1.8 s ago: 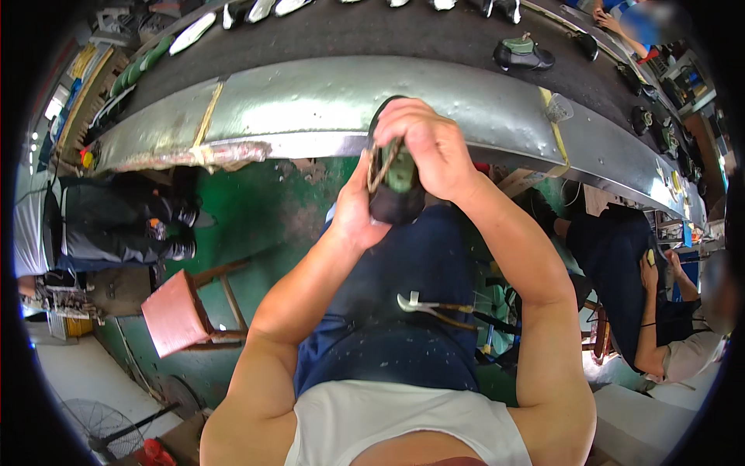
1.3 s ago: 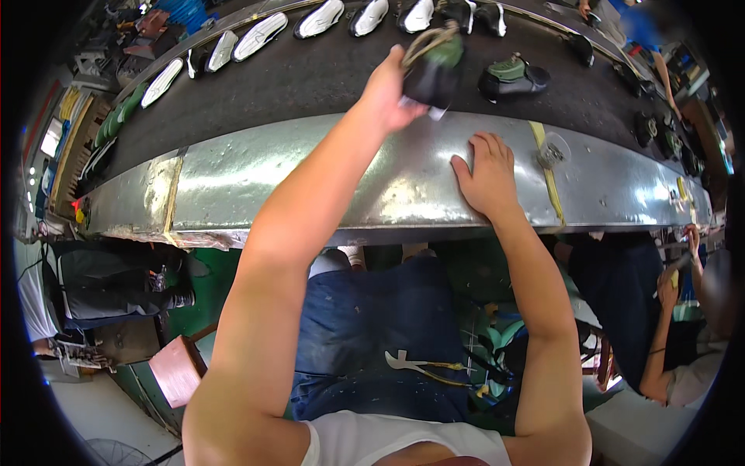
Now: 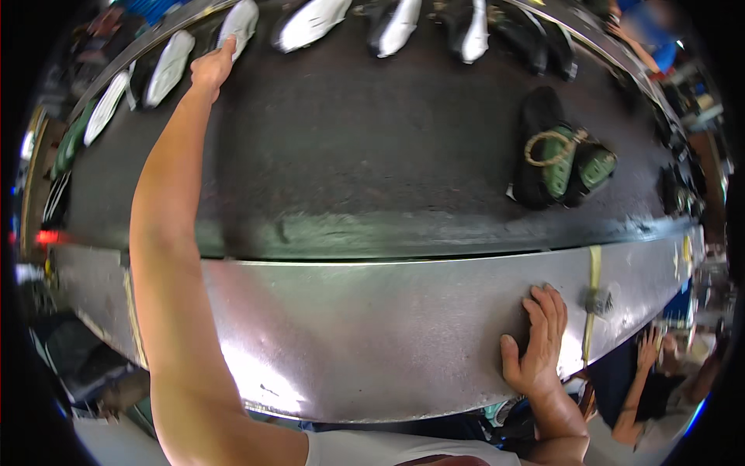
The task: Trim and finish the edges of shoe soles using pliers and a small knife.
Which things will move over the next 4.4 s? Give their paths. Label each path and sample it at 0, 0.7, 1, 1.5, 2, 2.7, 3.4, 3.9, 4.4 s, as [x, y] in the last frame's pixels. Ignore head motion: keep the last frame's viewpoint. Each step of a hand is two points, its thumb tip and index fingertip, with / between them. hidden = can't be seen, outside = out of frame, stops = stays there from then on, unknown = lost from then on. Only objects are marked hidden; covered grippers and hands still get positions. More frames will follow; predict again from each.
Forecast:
black shoe with white bottom on green last: [312, 22] [256, 122] [245, 376] [237, 333] outside outside [385, 460] [383, 454] [396, 436]
black shoe with marked white bottom on green last: [236, 28] [203, 92] [156, 243] [174, 253] stops
metal lasting pliers with yellowish handles: [419, 424] [419, 424] [419, 424] [414, 435] [447, 431] [419, 452] [413, 420] [421, 441] [427, 409]
left hand: [224, 39]/[215, 49] [193, 137]/[181, 161] [171, 367]/[164, 361] [264, 277]/[239, 225] [366, 463]/[356, 440] outside/[376, 446] [374, 456]/[377, 437] [372, 446]/[371, 430] [380, 432]/[384, 411]
right hand: [505, 338]/[525, 301] [496, 321]/[520, 287] [498, 324]/[520, 296] [437, 457]/[445, 445] outside/[445, 459] outside [415, 462]/[416, 451] outside [407, 444]/[416, 432]

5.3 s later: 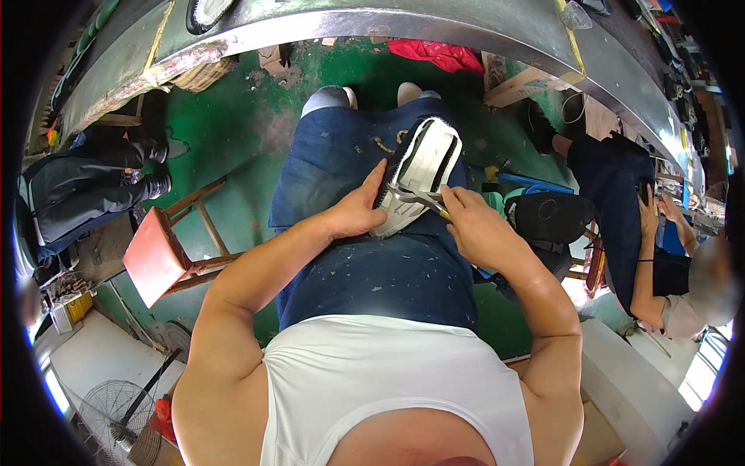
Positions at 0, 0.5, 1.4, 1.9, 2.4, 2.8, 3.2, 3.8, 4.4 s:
black shoe with white bottom on green last: [417, 177] [410, 171] [414, 169] [407, 161] [400, 164] [401, 171] [393, 163] [393, 168] [394, 170]
metal lasting pliers with yellowish handles: [428, 203] [431, 190] [443, 160] [444, 183] [456, 180] [430, 175] [415, 173] [427, 168] [418, 147]
left hand: [385, 211]/[385, 163] [381, 162]/[382, 152] [400, 194]/[406, 159] [371, 202]/[383, 144] [406, 108]/[410, 128] [382, 142]/[396, 142] [392, 135]/[387, 124] [393, 149]/[401, 124] [399, 149]/[383, 127]
right hand: [449, 223]/[444, 187] [447, 216]/[449, 183] [447, 180]/[452, 171] [446, 205]/[446, 194] [453, 210]/[452, 198] [443, 197]/[447, 173] [414, 199]/[417, 197] [430, 185]/[421, 192] [429, 155]/[434, 169]

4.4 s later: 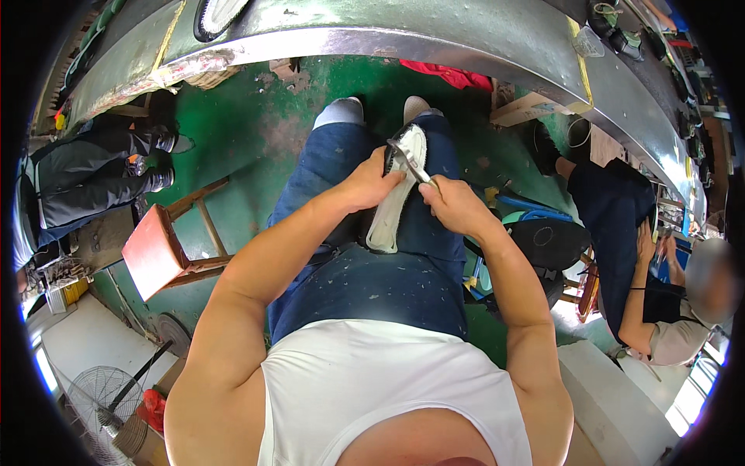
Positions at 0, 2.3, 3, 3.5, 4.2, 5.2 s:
black shoe with white bottom on green last: [393, 189] [398, 184] [385, 52] [397, 51] [401, 49] [426, 42]
metal lasting pliers with yellowish handles: [417, 171] [449, 210] [427, 233] [415, 245] stops
left hand: [399, 168]/[384, 145] [391, 206]/[379, 164] [343, 31]/[408, 35] [353, 29]/[413, 35] [393, 64]/[395, 24] [421, 37]/outside
right hand: [428, 178]/[432, 192] [445, 228]/[444, 234] [428, 252]/[441, 244] [406, 160]/[453, 84] [385, 135]/[423, 98] [419, 109]/[481, 48]

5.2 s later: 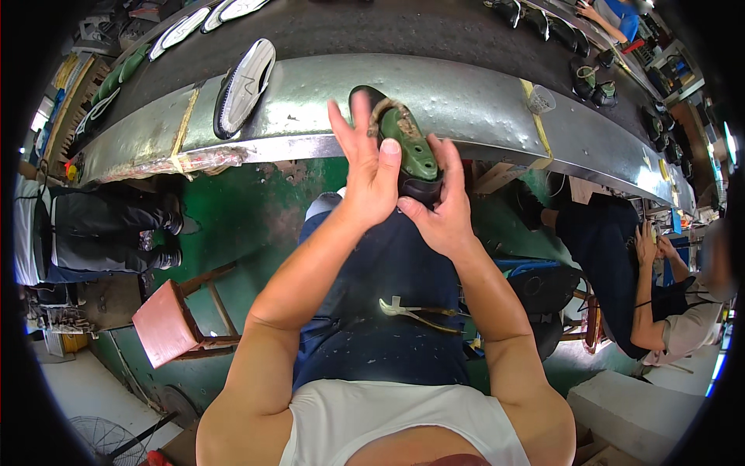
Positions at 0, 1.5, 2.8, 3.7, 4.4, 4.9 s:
black shoe with white bottom on green last: [402, 146] [480, 66] stops
black shoe with marked white bottom on green last: [244, 89] [285, 161] [369, 274] [373, 268] [396, 259] [408, 265]
metal lasting pliers with yellowish handles: [412, 312] [412, 312] [399, 277] [396, 259] [432, 220] [447, 232]
left hand: [396, 146]/[372, 105] [268, 207]/[249, 173] [360, 241]/[364, 213] [366, 230]/[371, 209] [388, 242]/[379, 212] [398, 245]/[386, 221]
right hand: [401, 202]/[445, 141] [442, 232]/[450, 220] [400, 303]/[391, 293] [409, 284]/[417, 278] [412, 258]/[421, 241] [423, 272]/[424, 249]

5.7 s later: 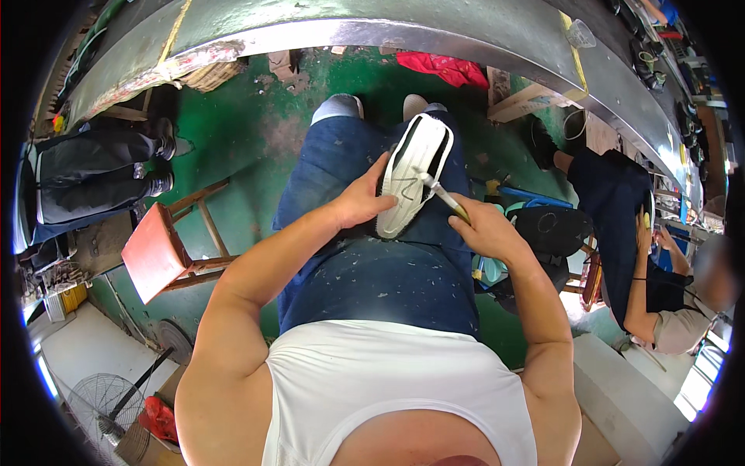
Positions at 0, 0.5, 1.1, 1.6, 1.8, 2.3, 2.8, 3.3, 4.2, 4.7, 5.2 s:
black shoe with marked white bottom on green last: [413, 175] [410, 176] [411, 168] [411, 168] [408, 172] [409, 172] [401, 165] [408, 182] [405, 175] stops
metal lasting pliers with yellowish handles: [446, 198] [422, 199] [435, 163] [447, 134] [429, 146] [432, 180] [470, 187] [443, 183] [436, 185] [458, 149] [451, 149]
left hand: [393, 202]/[394, 155] [376, 152]/[393, 163] [397, 165]/[397, 136] [410, 171]/[418, 139] [407, 182]/[406, 148] [390, 208]/[380, 155] [435, 101]/[424, 100] [391, 151]/[402, 150] [415, 145]/[408, 140] [419, 149]/[408, 145] [422, 157]/[400, 145]
right hand: [455, 218]/[458, 201] [432, 221]/[439, 213] [450, 189]/[452, 170] [446, 163]/[452, 160] [437, 162]/[448, 163] [435, 203]/[439, 196] [458, 210]/[456, 202] [452, 203]/[457, 184] [431, 204]/[426, 210] [462, 168]/[456, 182] [455, 169]/[465, 180]

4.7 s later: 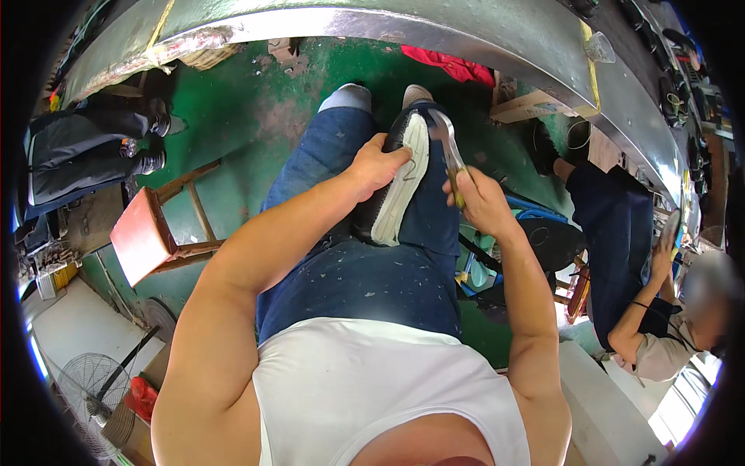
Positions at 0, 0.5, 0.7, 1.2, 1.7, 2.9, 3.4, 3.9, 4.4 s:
black shoe with marked white bottom on green last: [395, 178] [391, 180] [392, 179] [391, 180] [402, 182] [397, 175] [407, 77] [411, 72] [419, 77]
metal lasting pliers with yellowish handles: [452, 157] [444, 156] [442, 197] [415, 205] [417, 239] [452, 209] [415, 235] [424, 250] [424, 250]
left hand: [411, 152]/[400, 145] [414, 160]/[392, 144] [419, 159]/[403, 148] [410, 159]/[399, 150] [410, 182]/[391, 142] [403, 161]/[388, 140] [370, 52]/[423, 60] [380, 48]/[429, 50] [383, 59]/[404, 59]
right hand: [455, 176]/[447, 189] [447, 177]/[457, 187] [455, 219]/[459, 218] [425, 227]/[434, 211] [428, 256]/[440, 251] [458, 220]/[441, 230] [432, 245]/[444, 227] [432, 162]/[460, 108] [471, 68]/[423, 62]

